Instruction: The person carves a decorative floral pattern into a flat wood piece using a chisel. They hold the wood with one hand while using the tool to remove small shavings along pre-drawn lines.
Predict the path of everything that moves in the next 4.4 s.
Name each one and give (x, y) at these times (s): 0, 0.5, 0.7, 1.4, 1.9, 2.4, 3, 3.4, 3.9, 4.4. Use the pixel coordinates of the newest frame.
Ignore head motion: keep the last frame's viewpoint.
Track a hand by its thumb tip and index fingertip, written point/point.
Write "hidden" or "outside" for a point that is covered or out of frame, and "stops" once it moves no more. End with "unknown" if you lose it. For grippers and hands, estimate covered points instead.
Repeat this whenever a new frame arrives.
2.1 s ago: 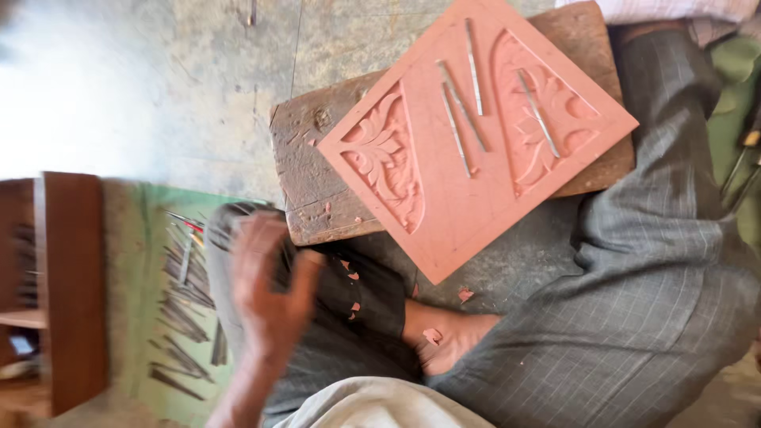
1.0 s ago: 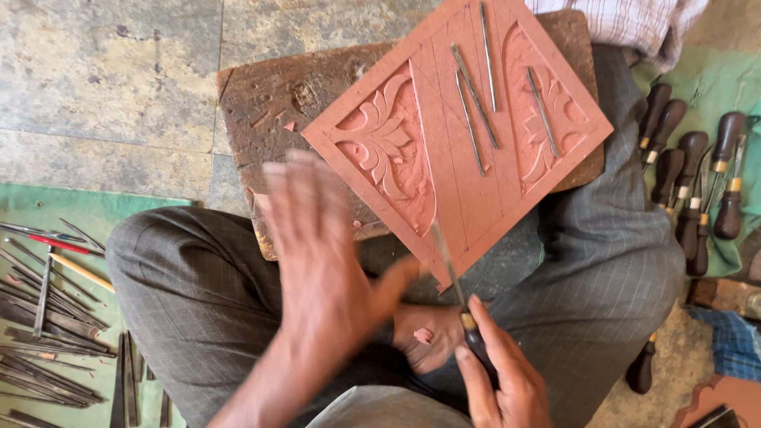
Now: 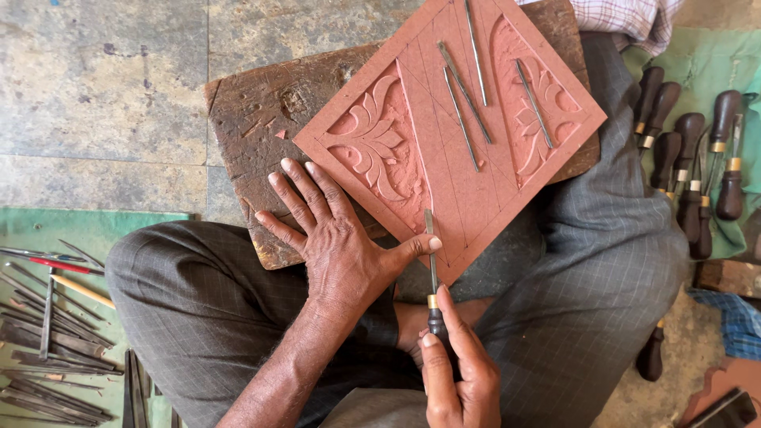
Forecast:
chisel with dark wooden handle and brass ferrule: (434, 300) (448, 280) (455, 277) (484, 207) (450, 293) (479, 298) (479, 286) (474, 278) (472, 297) (470, 295)
left hand: (437, 245)/(305, 171) (442, 228)/(306, 167) (443, 225)/(307, 167) (439, 220)/(307, 162) (441, 245)/(314, 163) (448, 248)/(324, 173) (443, 239)/(328, 172) (439, 231)/(329, 166) (425, 213)/(302, 159) (451, 244)/(323, 177)
right hand: (430, 339)/(441, 291) (454, 315)/(456, 272) (461, 308)/(464, 266) (485, 253)/(491, 207) (460, 329)/(457, 290) (499, 329)/(489, 291) (502, 313)/(489, 278) (497, 306)/(488, 271) (489, 331)/(485, 295) (484, 329)/(479, 291)

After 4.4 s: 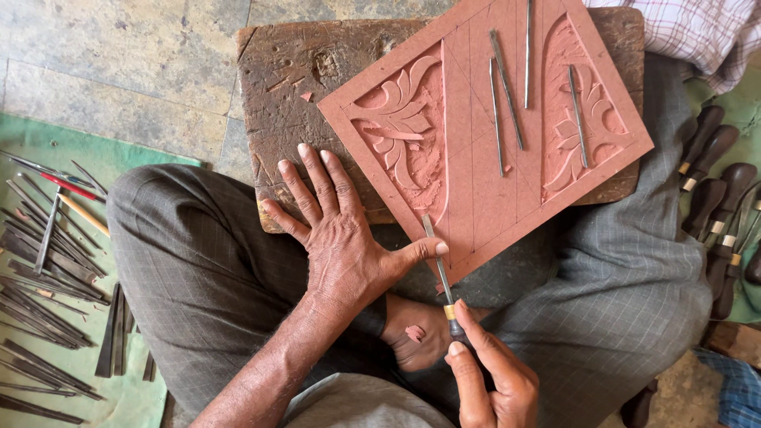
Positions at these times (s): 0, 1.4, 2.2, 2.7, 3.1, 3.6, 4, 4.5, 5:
chisel with dark wooden handle and brass ferrule: (452, 310) (453, 269) (460, 283) (458, 256) (460, 248) (471, 311) (457, 305) (457, 274) (477, 299)
left hand: (442, 253)/(324, 159) (447, 217)/(321, 139) (450, 221)/(318, 132) (450, 200)/(314, 127) (448, 194)/(313, 127) (405, 197)/(326, 136) (441, 247)/(338, 154) (442, 228)/(336, 148) (445, 247)/(342, 154)
right hand: (459, 349)/(462, 309) (456, 311)/(465, 270) (463, 315)/(471, 272) (461, 290)/(470, 249) (464, 284)/(473, 243) (480, 347)/(485, 309) (464, 340)/(466, 302) (463, 312)/(473, 275) (491, 334)/(488, 296)

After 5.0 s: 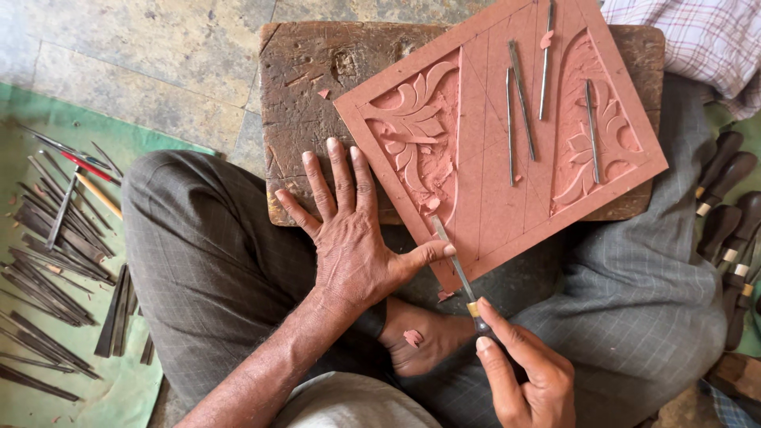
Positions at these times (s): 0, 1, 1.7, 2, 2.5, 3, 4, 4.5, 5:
chisel with dark wooden handle and brass ferrule: (474, 307) (469, 305) (470, 306) (473, 304) (462, 294) (467, 295) (460, 304) (457, 292) (451, 284)
left hand: (446, 253)/(350, 153) (443, 243)/(352, 153) (445, 244)/(350, 152) (443, 243)/(351, 152) (433, 233)/(353, 153) (432, 231)/(358, 151) (440, 245)/(322, 155) (437, 235)/(323, 151) (436, 228)/(323, 149)
right hand: (487, 344)/(485, 305) (483, 337)/(482, 298) (484, 337)/(483, 300) (486, 334)/(483, 296) (473, 325)/(471, 288) (484, 329)/(488, 291) (468, 336)/(470, 297) (464, 324)/(466, 285) (457, 316)/(462, 277)

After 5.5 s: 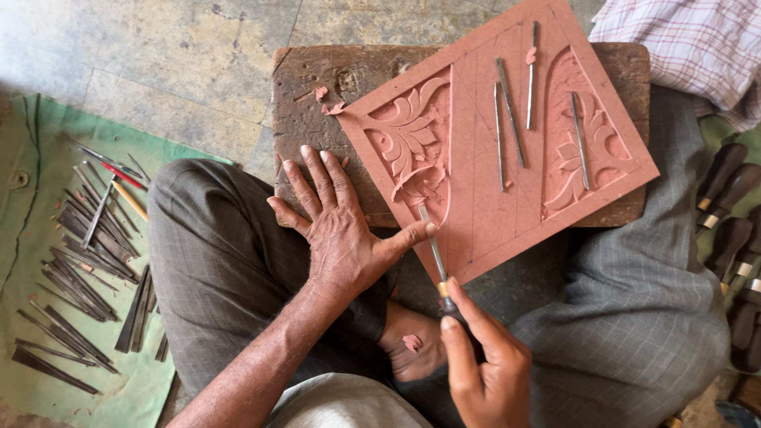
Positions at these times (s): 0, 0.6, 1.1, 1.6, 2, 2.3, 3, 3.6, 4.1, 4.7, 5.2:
chisel with dark wooden handle and brass ferrule: (445, 288) (453, 292) (445, 282) (457, 292) (445, 282) (447, 282) (457, 308) (448, 290) (438, 288) (454, 299) (459, 293)
left hand: (430, 235)/(324, 156) (430, 240)/(325, 157) (427, 231)/(325, 155) (431, 242)/(325, 156) (422, 227)/(325, 157) (412, 220)/(344, 155) (412, 225)/(299, 155) (431, 237)/(317, 167) (424, 232)/(318, 166) (445, 244)/(334, 158) (447, 238)/(334, 156)
right hand: (452, 322)/(456, 284) (466, 323)/(462, 282) (456, 314)/(455, 277) (470, 324)/(466, 284) (454, 311)/(452, 274) (461, 318)/(466, 272) (465, 341)/(467, 303) (457, 326)/(459, 284) (447, 324)/(452, 283) (460, 334)/(464, 294) (466, 330)/(472, 288)

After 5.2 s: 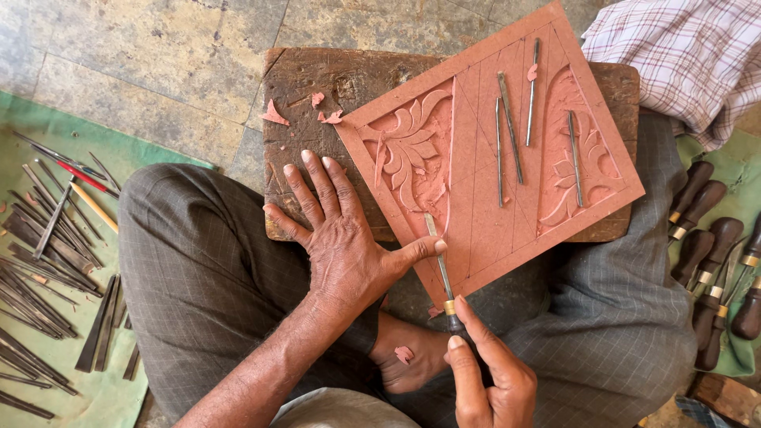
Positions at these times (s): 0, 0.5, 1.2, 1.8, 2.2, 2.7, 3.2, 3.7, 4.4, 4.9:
chisel with dark wooden handle and brass ferrule: (451, 306) (455, 297) (450, 293) (479, 290) (456, 306) (454, 297) (452, 274) (455, 288) (506, 290) (451, 319)
left hand: (440, 251)/(324, 164) (439, 242)/(321, 162) (438, 237)/(322, 160) (442, 218)/(329, 124) (422, 199)/(325, 122) (445, 246)/(329, 155) (445, 228)/(328, 148) (444, 235)/(331, 147) (443, 209)/(340, 108) (439, 242)/(325, 158)
right hand: (458, 342)/(463, 301) (463, 328)/(464, 289) (457, 325)/(461, 287) (485, 325)/(495, 288) (463, 339)/(470, 304) (461, 334)/(467, 296) (456, 309)/(465, 274) (459, 325)/(468, 286) (496, 331)/(509, 297) (455, 355)/(463, 324)

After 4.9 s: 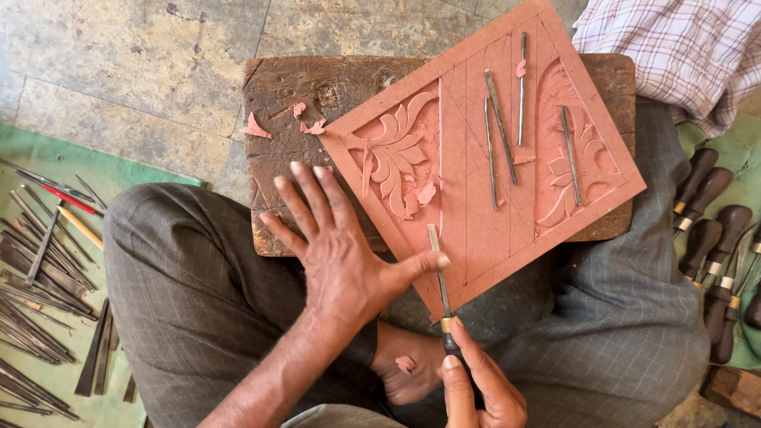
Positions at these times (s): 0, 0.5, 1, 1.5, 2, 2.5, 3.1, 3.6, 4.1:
chisel with dark wooden handle and brass ferrule: (448, 323) (444, 333) (445, 326) (447, 330) (453, 303) (439, 326) (443, 313) (445, 299) (447, 298)
left hand: (432, 245)/(311, 166) (441, 272)/(323, 172) (441, 266)/(324, 172) (441, 269)/(322, 170) (444, 250)/(317, 158) (437, 268)/(317, 164) (440, 255)/(321, 160) (441, 246)/(320, 156) (440, 242)/(320, 157)
right hand: (455, 360)/(461, 329) (451, 372)/(457, 336) (447, 363)/(455, 326) (450, 364)/(457, 328) (458, 343)/(463, 305) (443, 364)/(449, 326) (446, 350)/(455, 309) (447, 340)/(455, 301) (450, 336)/(458, 295)

